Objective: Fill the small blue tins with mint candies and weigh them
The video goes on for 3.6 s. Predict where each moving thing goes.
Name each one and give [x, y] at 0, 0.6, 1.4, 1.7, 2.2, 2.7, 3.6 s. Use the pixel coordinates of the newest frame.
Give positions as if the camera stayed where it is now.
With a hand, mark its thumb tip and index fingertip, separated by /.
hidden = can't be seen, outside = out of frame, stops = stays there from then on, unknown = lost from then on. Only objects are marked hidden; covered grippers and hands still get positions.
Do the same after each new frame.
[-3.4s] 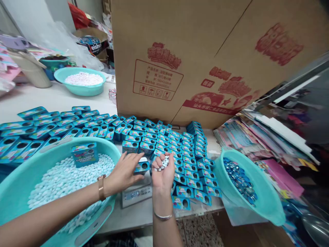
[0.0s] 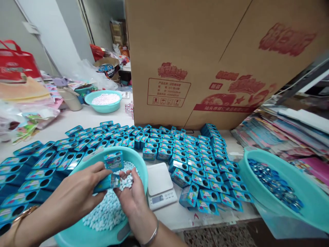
small blue tin: [107, 183] [118, 173] [160, 171] stops
handful of mint candies: [126, 182] [148, 175] [204, 181] [196, 175] [191, 169] [179, 160] [179, 162]
left hand: [103, 189]/[112, 178] [120, 179]/[119, 163] [152, 174]/[140, 148] [109, 181]/[100, 159] [127, 184]/[124, 164] [164, 175]/[164, 159] [163, 178]/[164, 163]
right hand: [135, 168]/[130, 172] [155, 163]/[152, 166] [210, 170]/[207, 173] [201, 165]/[199, 167] [196, 158]/[193, 162] [187, 150]/[181, 154] [187, 151]/[182, 155]

